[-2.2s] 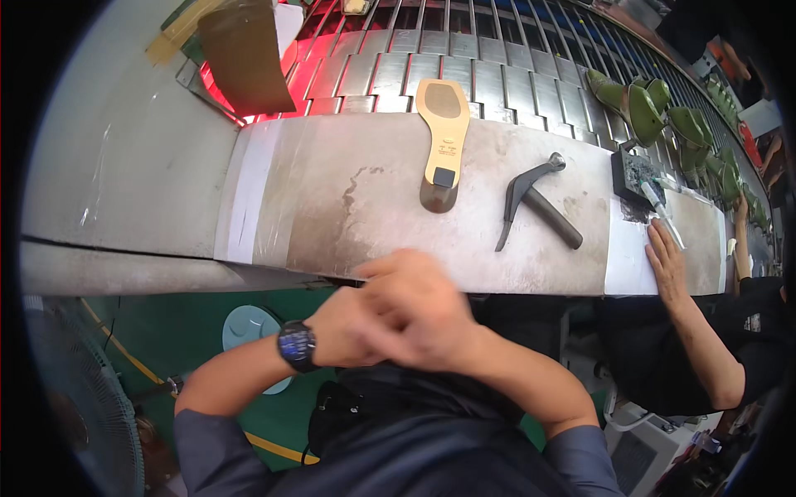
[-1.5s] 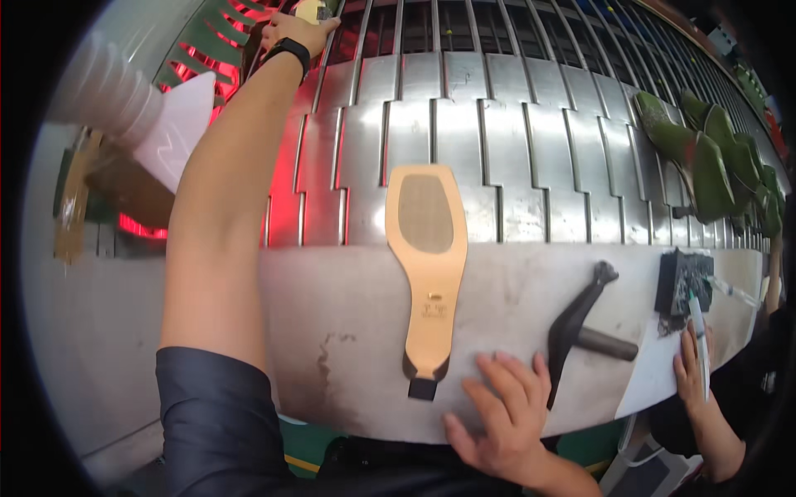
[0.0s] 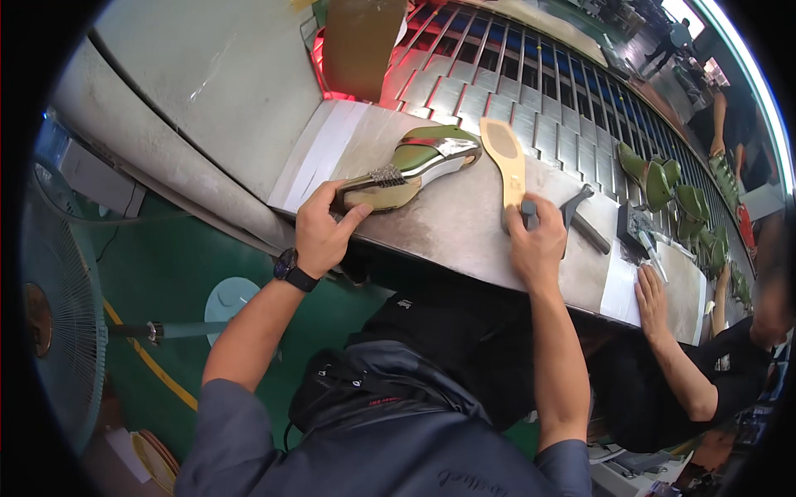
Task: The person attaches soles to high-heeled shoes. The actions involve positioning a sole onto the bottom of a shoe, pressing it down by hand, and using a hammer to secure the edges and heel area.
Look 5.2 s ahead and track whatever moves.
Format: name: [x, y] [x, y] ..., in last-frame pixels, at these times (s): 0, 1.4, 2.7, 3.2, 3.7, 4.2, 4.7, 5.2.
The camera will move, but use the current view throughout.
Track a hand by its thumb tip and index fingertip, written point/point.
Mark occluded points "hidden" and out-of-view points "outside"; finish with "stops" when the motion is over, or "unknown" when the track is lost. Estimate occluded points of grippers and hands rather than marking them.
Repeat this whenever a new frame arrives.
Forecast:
green shoe upper on a last: [413, 166] [430, 160] [469, 106] [456, 92] [455, 91] [437, 159] [468, 194] [488, 192]
tan sole with silver high heel: [511, 170] [525, 251] [480, 260] [472, 261] [470, 255] [478, 257] [525, 244] [545, 237]
left hand: [365, 201]/[353, 180] [413, 75]/[434, 68] [492, 241]/[520, 154] [482, 240]/[512, 156] [480, 233]/[510, 154] [462, 111]/[530, 157] [507, 101]/[556, 134] [532, 142]/[557, 121]
right hand: [513, 203]/[526, 194] [547, 298]/[544, 293] [493, 277]/[456, 270] [485, 271]/[449, 277] [478, 270]/[445, 276] [489, 266]/[454, 273] [545, 233]/[503, 233] [570, 212]/[529, 208]

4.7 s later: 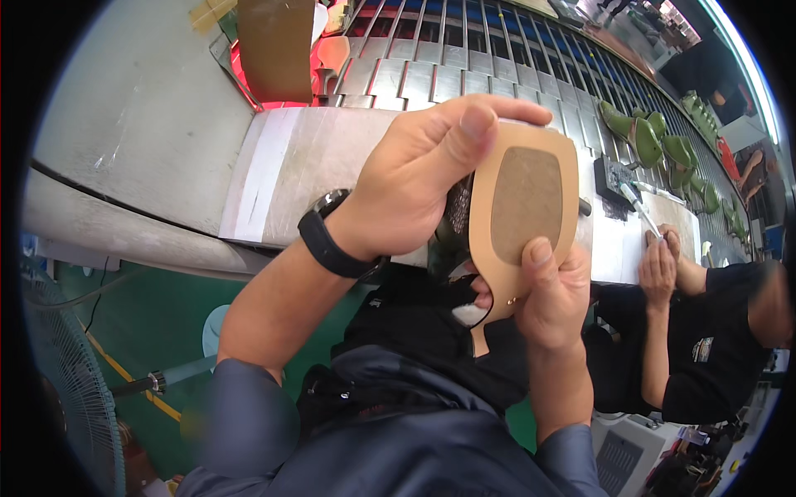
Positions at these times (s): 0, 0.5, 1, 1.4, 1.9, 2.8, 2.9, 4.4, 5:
green shoe upper on a last: [454, 224] [475, 210] [434, 249] [411, 251] [400, 234] [409, 209] [411, 208] [442, 211] [434, 214]
tan sole with silver high heel: [516, 236] [535, 223] [453, 320] [436, 331] [362, 277] [372, 245] [374, 243] [464, 245] [450, 241]
left hand: [482, 89]/[537, 113] [517, 135]/[536, 98] [441, 276]/[446, 222] [442, 273]/[388, 241] [358, 197]/[335, 180] [344, 132]/[330, 126] [348, 129]/[333, 123] [417, 134]/[477, 167] [404, 143]/[472, 171]
right hand: [540, 229]/[492, 232] [562, 197]/[515, 196] [462, 325]/[441, 333] [402, 343]/[410, 330] [379, 305]/[400, 304] [392, 262]/[424, 277] [395, 260]/[426, 277] [482, 219]/[489, 198] [468, 223]/[468, 190]

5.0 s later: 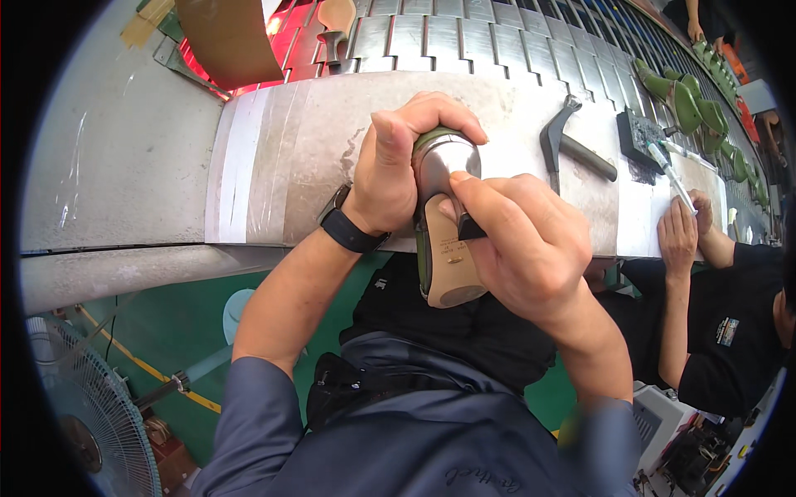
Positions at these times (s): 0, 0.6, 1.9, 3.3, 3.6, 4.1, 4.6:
green shoe upper on a last: [425, 205] [461, 221] [456, 220] [456, 232] [461, 226] stops
tan sole with silver high heel: [448, 239] [430, 232] [494, 224] [492, 230] [498, 227] stops
left hand: [364, 124]/[475, 138] [409, 102]/[447, 108] [481, 80]/[517, 114] [516, 116]/[509, 131] [503, 99]/[519, 116] [496, 81]/[521, 110] [511, 85]/[524, 111]
right hand: [471, 211]/[467, 172] [488, 179]/[486, 170] [489, 173]/[510, 197] [484, 195]/[504, 215] [484, 185]/[515, 218] [502, 208]/[510, 173] [483, 208]/[503, 163]

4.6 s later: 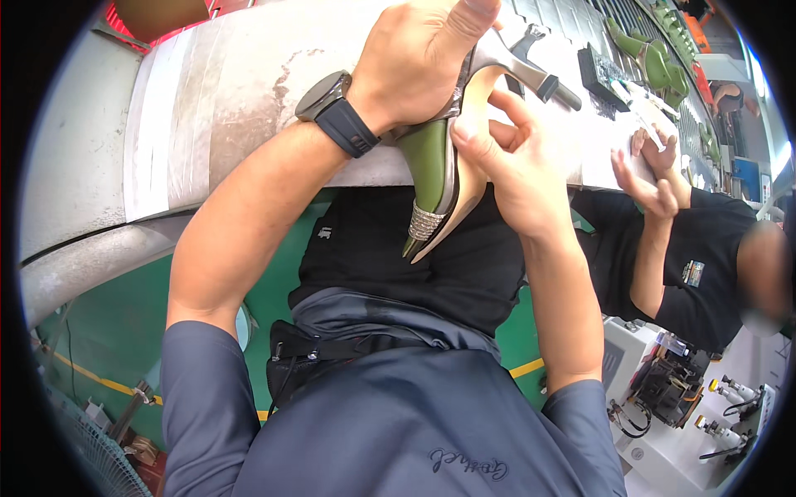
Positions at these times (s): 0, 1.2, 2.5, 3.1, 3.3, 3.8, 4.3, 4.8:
green shoe upper on a last: [429, 147] [386, 89] [388, 98] [415, 99] [420, 106] [423, 115] [433, 110] [444, 105]
tan sole with silver high heel: [470, 155] [393, 132] [416, 135] [435, 125] [445, 124] [455, 122] [455, 124] [462, 114]
black cobbler's hammer: [525, 52] [525, 52] [525, 52] [520, 100] [581, 137] [572, 112] [575, 96] [577, 87]
left hand: outside/[496, 26] [351, 132]/[338, 98] [404, 133]/[371, 59] [438, 133]/[479, 36] [438, 137]/[485, 39] [426, 143]/[479, 43] [420, 153]/[467, 36] [422, 155]/[478, 35]
right hand: [451, 126]/[465, 83] [402, 129]/[409, 58] [489, 83]/[510, 40] [532, 98]/[524, 65] [534, 113]/[538, 87] [522, 107]/[516, 77] [528, 99]/[518, 72] [529, 86]/[520, 64]

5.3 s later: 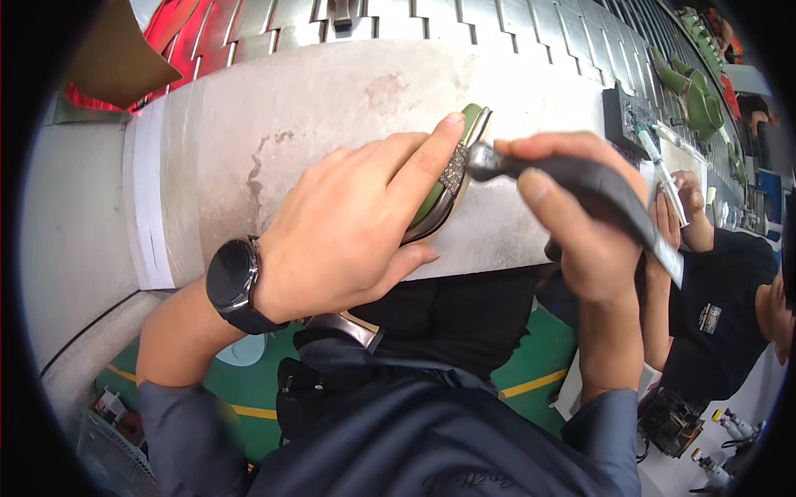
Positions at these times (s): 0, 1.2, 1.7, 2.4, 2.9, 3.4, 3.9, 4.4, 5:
green shoe upper on a last: [417, 214] [370, 230] [363, 223] [389, 177] [409, 331] [313, 374] [306, 215] [306, 209] [308, 204]
tan sole with silver high heel: [442, 226] [389, 256] [402, 247] [407, 211] [481, 318] [453, 417] [371, 223] [369, 222] [364, 200]
black cobbler's hammer: [591, 189] [434, 344] [454, 328] [557, 117] [654, 451] outside [475, 298] [518, 275] [498, 292]
left hand: [410, 250]/[454, 115] [389, 210]/[394, 158] [388, 202]/[397, 141] [440, 194]/[414, 75] [490, 319]/[616, 175] [454, 362]/[555, 392] [397, 289]/[351, 252] [394, 277]/[339, 246] [385, 269]/[346, 244]
right hand: [522, 176]/[518, 144] [394, 316]/[397, 286] [400, 311]/[405, 277] [530, 90]/[515, 89] [608, 461]/[669, 406] outside/[598, 480] [444, 284]/[436, 256] [483, 262]/[467, 224] [440, 300]/[426, 253]

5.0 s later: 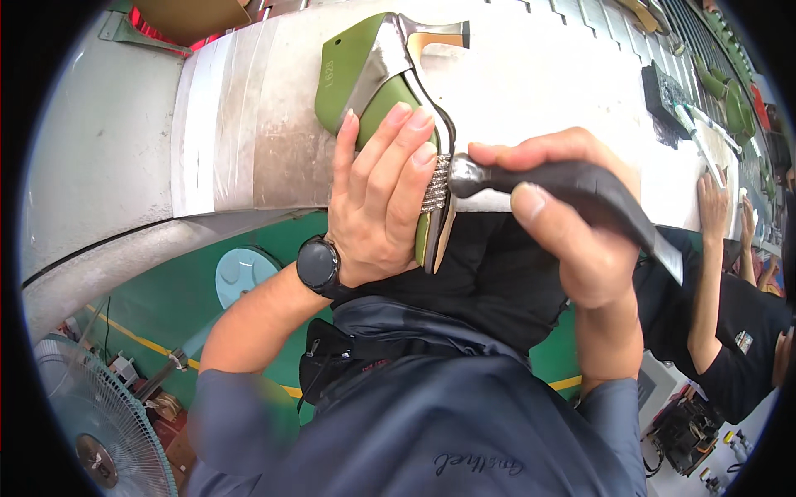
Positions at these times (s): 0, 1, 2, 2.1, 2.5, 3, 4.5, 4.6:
green shoe upper on a last: [386, 112] [384, 111] [394, 110] [394, 110] [399, 120] [401, 117] [423, 113] [416, 116]
tan sole with silver high heel: [442, 114] [452, 117] [447, 106] [443, 106] [451, 111] [450, 109] [476, 115] [467, 118]
black cobbler's hammer: [578, 189] [569, 229] [569, 235] [574, 215] [553, 73] [570, 51] [574, 107] [603, 122]
left hand: [449, 197]/[428, 140] [454, 204]/[436, 135] [436, 195]/[438, 156] [438, 202]/[441, 163] [454, 209]/[441, 171] [391, 181]/[394, 34] [420, 173]/[467, 61] [422, 173]/[461, 76]
right hand: [524, 192]/[509, 150] [515, 210]/[516, 174] [498, 240]/[517, 172] [501, 230]/[521, 165] [512, 61]/[509, 81] outside/[532, 12] [585, 55]/[560, 70] [633, 73]/[597, 78]

